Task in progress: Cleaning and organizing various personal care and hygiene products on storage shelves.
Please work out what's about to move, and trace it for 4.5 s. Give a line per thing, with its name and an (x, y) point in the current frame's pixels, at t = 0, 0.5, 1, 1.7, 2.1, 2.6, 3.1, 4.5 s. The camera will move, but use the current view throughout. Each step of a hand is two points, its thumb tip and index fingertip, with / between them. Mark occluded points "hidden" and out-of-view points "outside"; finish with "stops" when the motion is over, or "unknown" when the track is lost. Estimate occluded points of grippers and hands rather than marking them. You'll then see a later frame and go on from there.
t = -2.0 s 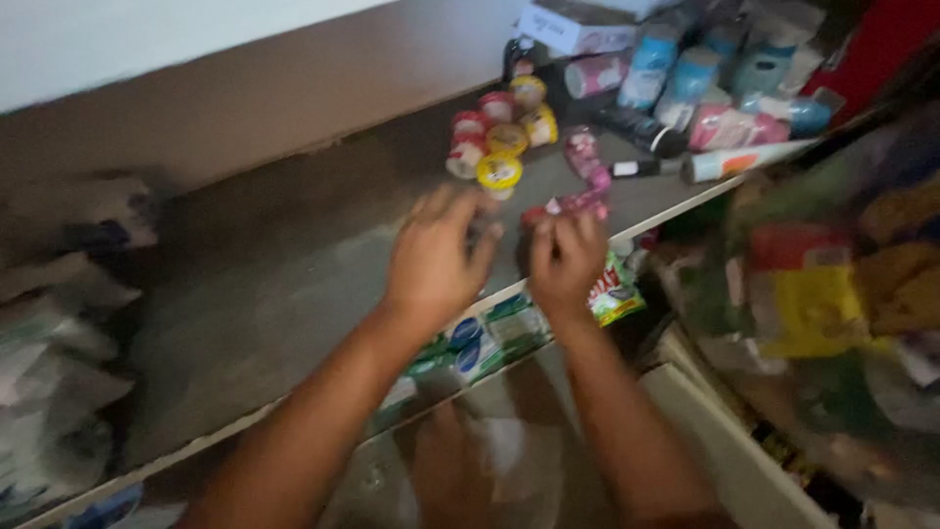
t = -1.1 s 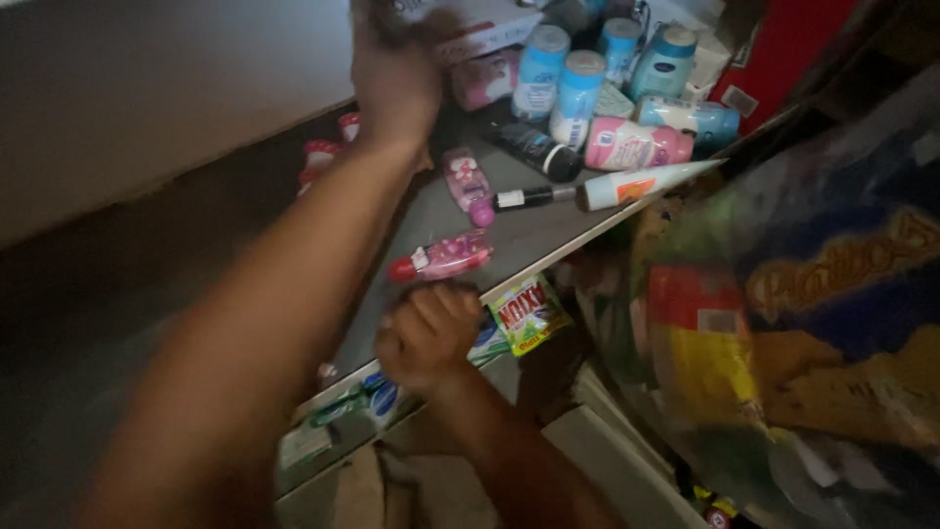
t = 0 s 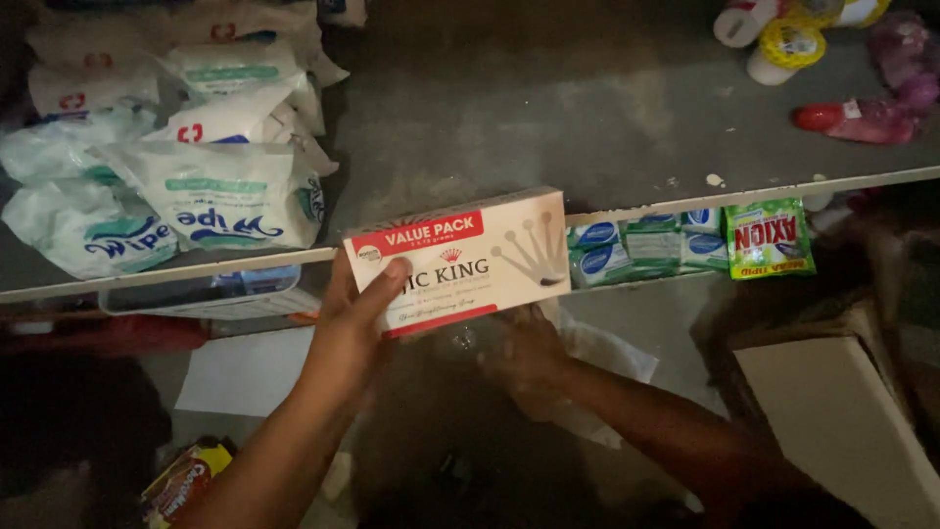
white and red Kojic King soap box: (458, 262) (423, 261) (542, 236) (536, 315) (568, 348) (559, 371) (561, 431) (510, 217)
peach cleaning cloth: hidden (533, 372) (512, 298) (604, 245) (713, 304) (593, 433) (730, 297) (638, 231)
left hand: (403, 269)/(390, 241) (385, 292)/(387, 244) (512, 320)/(470, 240) (519, 355)/(524, 253) (464, 339)/(476, 266) (607, 424)/(539, 261) (559, 463)/(556, 278) (521, 283)/(469, 210)
right hand: (497, 343)/(491, 316) (518, 360)/(494, 338) (464, 348)/(468, 279) (585, 315)/(588, 234) (744, 438)/(652, 186) (651, 281)/(566, 184) (870, 196)/(712, 118) (643, 187)/(661, 141)

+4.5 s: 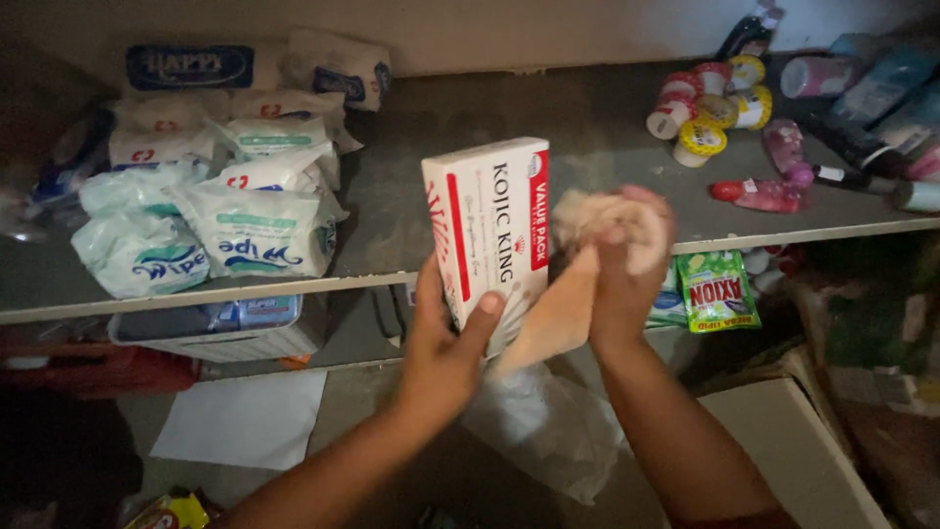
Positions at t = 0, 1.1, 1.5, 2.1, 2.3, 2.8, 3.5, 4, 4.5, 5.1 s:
white and red Kojic King soap box: (489, 238) (561, 299) (525, 275) (475, 201) (477, 190) (470, 125) (482, 93) stops
peach cleaning cloth: (590, 262) (621, 402) (595, 405) (563, 293) (595, 287) (639, 245) (633, 235) (708, 224) (803, 226) (730, 260)
pink Tender Care powder bottle: (820, 75) (820, 75) (820, 75) (820, 75) (820, 75) (820, 75) (820, 75) (820, 75) (820, 75) (813, 93)
left hand: (499, 301)/(459, 245) (514, 318)/(511, 300) (493, 290)/(492, 251) (470, 276)/(472, 236) (505, 275)/(506, 231) (472, 182)/(480, 157) (461, 107)/(471, 88) (683, 256)/(671, 201) (784, 195)/(805, 170) (811, 107)/(834, 92)
right hand: (590, 226)/(605, 196) (604, 378)/(625, 284) (580, 316)/(523, 254) (532, 282)/(545, 239) (570, 252)/(582, 233) (633, 210)/(656, 186) (626, 207)/(650, 183) (710, 207)/(752, 178) (813, 234)/(819, 180) (704, 257)/(724, 240)

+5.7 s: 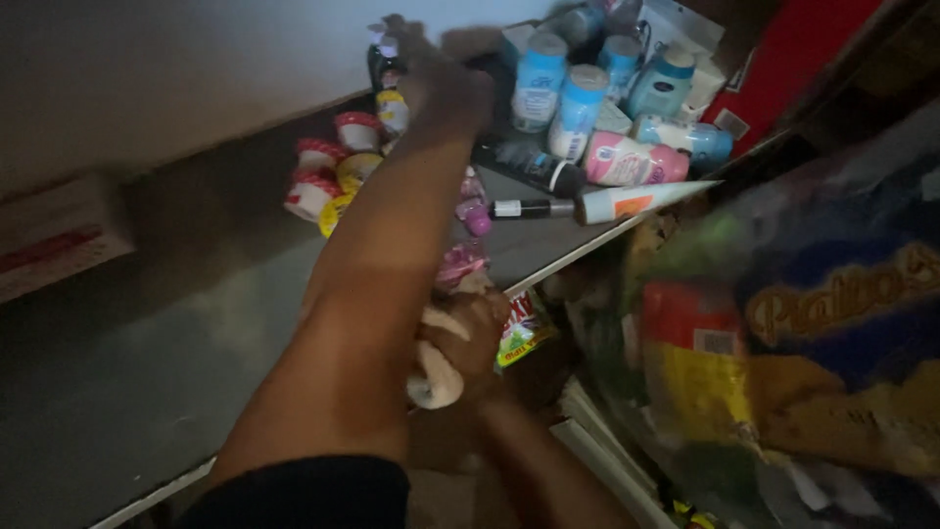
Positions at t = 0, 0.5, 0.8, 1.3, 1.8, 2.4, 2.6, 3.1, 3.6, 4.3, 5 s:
peach cleaning cloth: (438, 360) (515, 269) (366, 448) (326, 423) outside outside outside outside (340, 368) (325, 316) (325, 316)
pink Tender Care powder bottle: (448, 153) (397, 238) outside outside outside outside outside outside outside hidden outside
left hand: (476, 94)/(454, 77) (388, 311)/(327, 210) outside/(212, 496) outside outside unknown
right hand: (430, 332)/(436, 320) (327, 415)/(342, 387) outside outside/(172, 451) outside outside outside outside (154, 448)/(239, 366) unknown

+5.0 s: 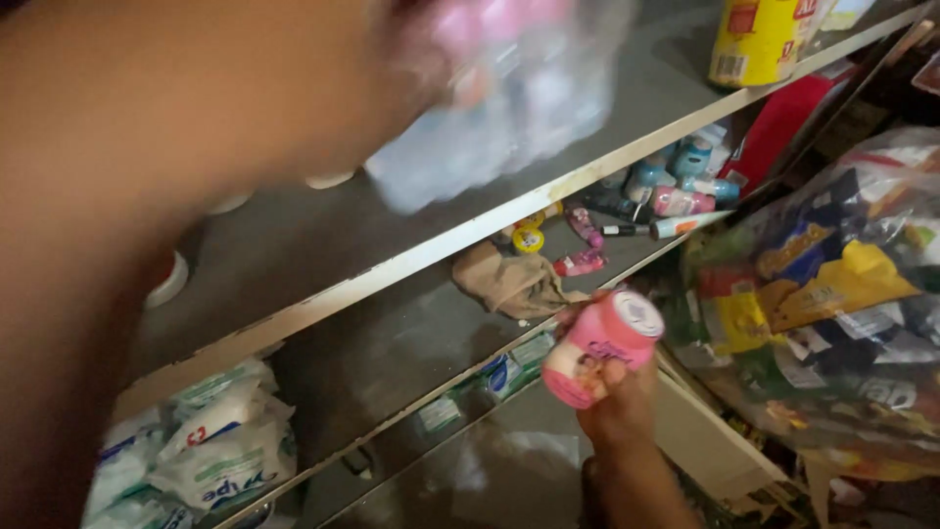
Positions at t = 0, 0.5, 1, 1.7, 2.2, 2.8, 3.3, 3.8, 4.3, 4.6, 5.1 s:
pink Tender Care powder bottle: (602, 350) (687, 297) (645, 286) (343, 188) (338, 176) hidden hidden hidden hidden (192, 24) hidden
wrapped pack of clear bottles with pink caps: (492, 96) (534, 70) (564, 51) (564, 51) (564, 51) (564, 51) (564, 51) (564, 51) (564, 51) (564, 51) hidden
right hand: (614, 367)/(596, 298) (703, 304)/(682, 249) (670, 290)/(658, 246) (364, 223)/(352, 119) (379, 199)/(398, 97) outside (329, 64)/(292, 15) (336, 68)/(294, 16) outside (508, 145)/(504, 128) (531, 217)/(535, 207)

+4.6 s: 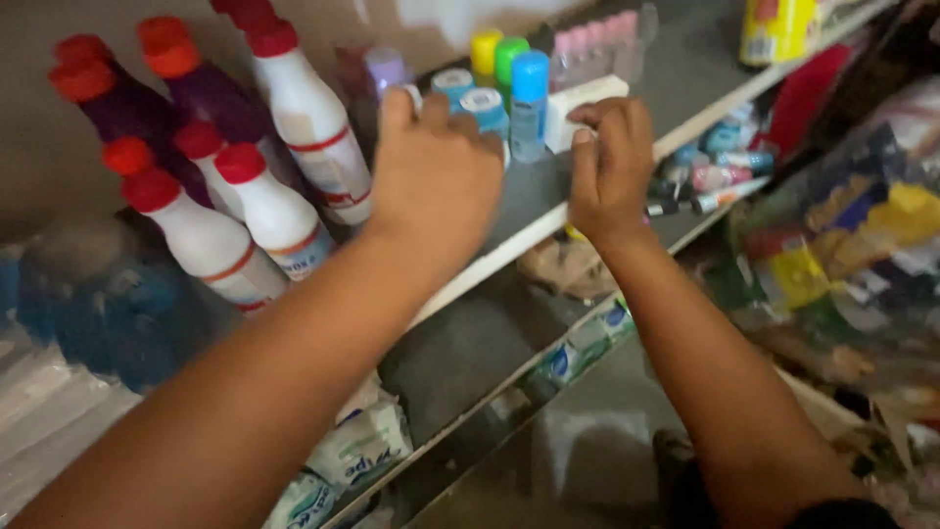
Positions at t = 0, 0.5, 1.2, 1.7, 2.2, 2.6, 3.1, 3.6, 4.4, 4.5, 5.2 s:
light blue powder bottle: (697, 156) (697, 156) (697, 156) (627, 210) (547, 270) (523, 293) (500, 299) stops
light blue and white powder bottle: hidden hidden hidden hidden (557, 276) (549, 294) (556, 287) stops
small blue powder bottle: hidden hidden hidden hidden hidden (730, 134) (730, 134) (720, 134) (703, 135) (700, 135) (556, 307)
teal powder bottle: (756, 139) (756, 139) (756, 139) (756, 139) (756, 139) (756, 139) (756, 139) (756, 139) (755, 121) (724, 160) (568, 359)
left hand: (475, 166)/(467, 162) (513, 245)/(506, 236) (496, 246)/(478, 270) (526, 225)/(487, 226) (572, 318)/(510, 276) (554, 313)/(503, 286) (740, 188)/(733, 172) (773, 160)/(738, 123) (784, 130)/(743, 113) (757, 163)/(714, 141) (595, 348)/(559, 329)
right hand: (589, 131)/(582, 119) (603, 193)/(606, 183) (662, 159)/(691, 131) (647, 154)/(662, 132) (539, 295)/(527, 254) (541, 308)/(519, 268) (695, 212)/(674, 209) (714, 229)/(706, 228) (653, 260)/(663, 260) (654, 249)/(664, 253) (575, 319)/(561, 280)

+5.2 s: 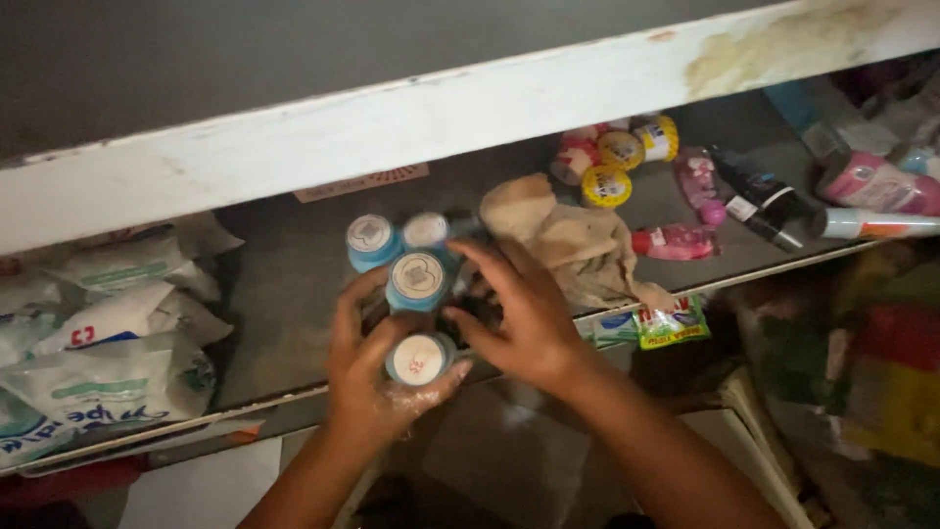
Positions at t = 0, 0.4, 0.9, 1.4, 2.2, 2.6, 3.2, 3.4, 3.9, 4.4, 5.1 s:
small blue powder bottle: (417, 285) (381, 269) (381, 269) (381, 269) (381, 269) (381, 269) (381, 269) (381, 269) (381, 269) hidden hidden
teal powder bottle: (420, 361) (373, 321) (342, 301) (342, 301) (342, 301) (342, 301) (342, 301) (342, 301) (342, 301) hidden hidden
sky blue powder bottle: (919, 162) (919, 162) (919, 162) (925, 204) (904, 45) (514, 308) (417, 305) (426, 258) (426, 258) (426, 258) hidden
pink and white powder bottle: (881, 187) (881, 187) (881, 187) (874, 169) (858, 132) (522, 368) (453, 354) (467, 313) (467, 271) (467, 271) hidden
left hand: (464, 364)/(424, 315) (402, 341)/(339, 296) (729, 282)/(708, 275) (867, 213)/outside (850, 180)/(898, 5) (558, 366)/(482, 303) (473, 385)/(366, 322) (462, 366)/(384, 309) (633, 373)/(634, 355) (796, 122)/(806, 93) (938, 55)/(929, 33)
right hand: (454, 310)/(456, 244) (457, 323)/(462, 306) (732, 196)/(729, 198) (892, 251)/(886, 256) (806, 221)/(805, 233) (691, 240)/(697, 223) (465, 396)/(465, 315) (463, 349)/(480, 278) (659, 247)/(671, 218) (743, 210)/(773, 196) (768, 217)/(784, 204)

